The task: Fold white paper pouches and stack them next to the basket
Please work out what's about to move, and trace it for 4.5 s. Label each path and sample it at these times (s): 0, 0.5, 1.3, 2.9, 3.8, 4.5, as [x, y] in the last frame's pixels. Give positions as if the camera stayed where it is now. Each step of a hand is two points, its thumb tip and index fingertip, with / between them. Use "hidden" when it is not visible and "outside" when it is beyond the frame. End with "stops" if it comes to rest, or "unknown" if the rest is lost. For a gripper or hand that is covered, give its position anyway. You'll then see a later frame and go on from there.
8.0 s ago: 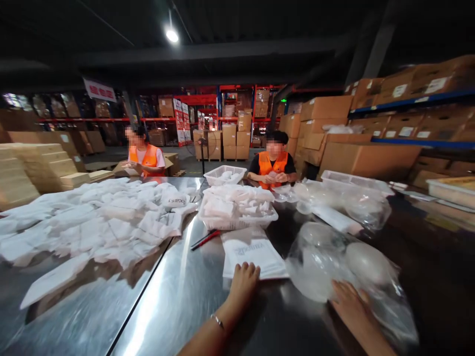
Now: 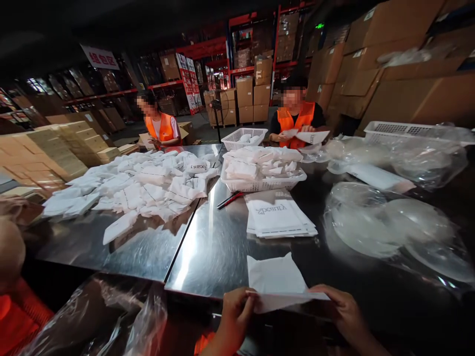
white paper pouch: [278, 216] [278, 216] [278, 216] [278, 216] [278, 215] [261, 223]
translucent silicone pad: hidden hidden hidden hidden [334, 259] [274, 256]
left hand: [252, 292]/[257, 305] [247, 280]/[248, 301] [246, 274]/[248, 286] [207, 193]/[215, 188] [275, 225]/[275, 222] [256, 249]/[271, 239]
right hand: [320, 294]/[307, 297] [310, 290]/[309, 296] [303, 291]/[305, 299] [336, 268]/[330, 252] [343, 270]/[333, 264] [283, 257]/[274, 259]

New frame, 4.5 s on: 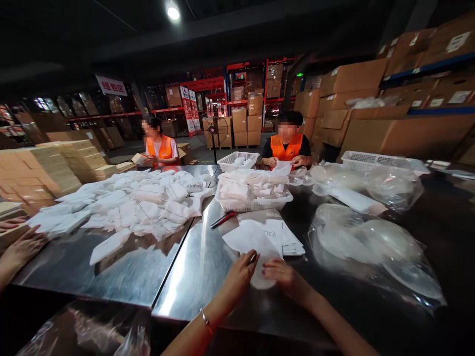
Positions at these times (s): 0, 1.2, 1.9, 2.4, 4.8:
white paper pouch: [251, 240] [259, 230] [254, 260] [241, 285] [244, 282]
left hand: [247, 268]/[261, 257] [256, 249]/[267, 227] [232, 281]/[250, 254] [239, 270]/[244, 260] [233, 304]/[246, 288]
right hand: [271, 274]/[263, 277] [259, 235]/[262, 236] [276, 232]/[273, 227] unknown

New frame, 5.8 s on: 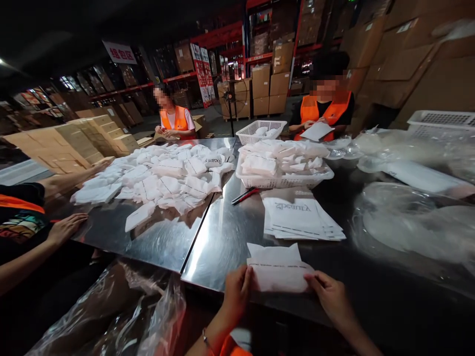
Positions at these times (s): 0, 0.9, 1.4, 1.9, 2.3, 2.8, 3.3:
white paper pouch: [278, 269] [278, 267] [276, 255] [283, 264] [283, 277] [278, 281] hidden
left hand: [250, 267]/[250, 284] [237, 264]/[240, 270] [265, 261]/[266, 241] [268, 250]/[257, 241] [275, 272]/[275, 261] [264, 273]/[273, 271] [252, 202]/[255, 199]
right hand: [305, 272]/[310, 290] [303, 265]/[307, 267] [275, 256]/[279, 240] [290, 256]/[284, 246] [288, 265]/[283, 257] [306, 257]/[295, 270] [381, 267]/[372, 259]

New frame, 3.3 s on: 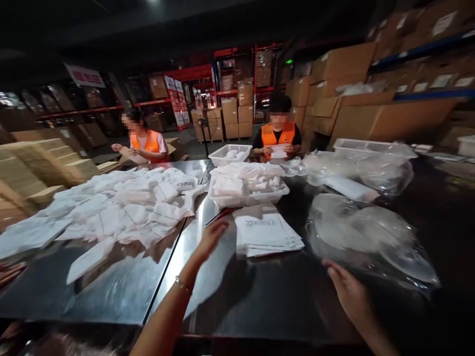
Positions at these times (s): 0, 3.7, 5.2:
white paper pouch: [265, 231] [233, 248] [236, 265]
left hand: [221, 222]/[225, 218] [219, 273]/[225, 277] [253, 306]/[256, 283]
right hand: [327, 265]/[322, 260] [258, 225]/[259, 221] unknown

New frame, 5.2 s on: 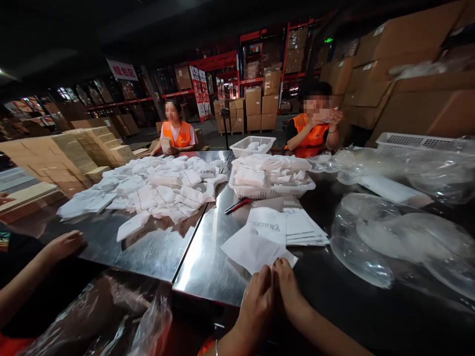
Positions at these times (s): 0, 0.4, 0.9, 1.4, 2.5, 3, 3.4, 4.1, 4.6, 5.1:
white paper pouch: [256, 251] [253, 257] [288, 279] [287, 278] [289, 281] [291, 285] [295, 290] [300, 308] [301, 299] [292, 278]
left hand: [270, 291]/[274, 272] [269, 260]/[270, 258] [264, 296]/[274, 293] [262, 299]/[258, 273] [268, 296]/[263, 272] [270, 307]/[265, 278] [277, 326]/[280, 301] [307, 287]/[310, 264] [274, 292]/[293, 285] [271, 293]/[278, 297]

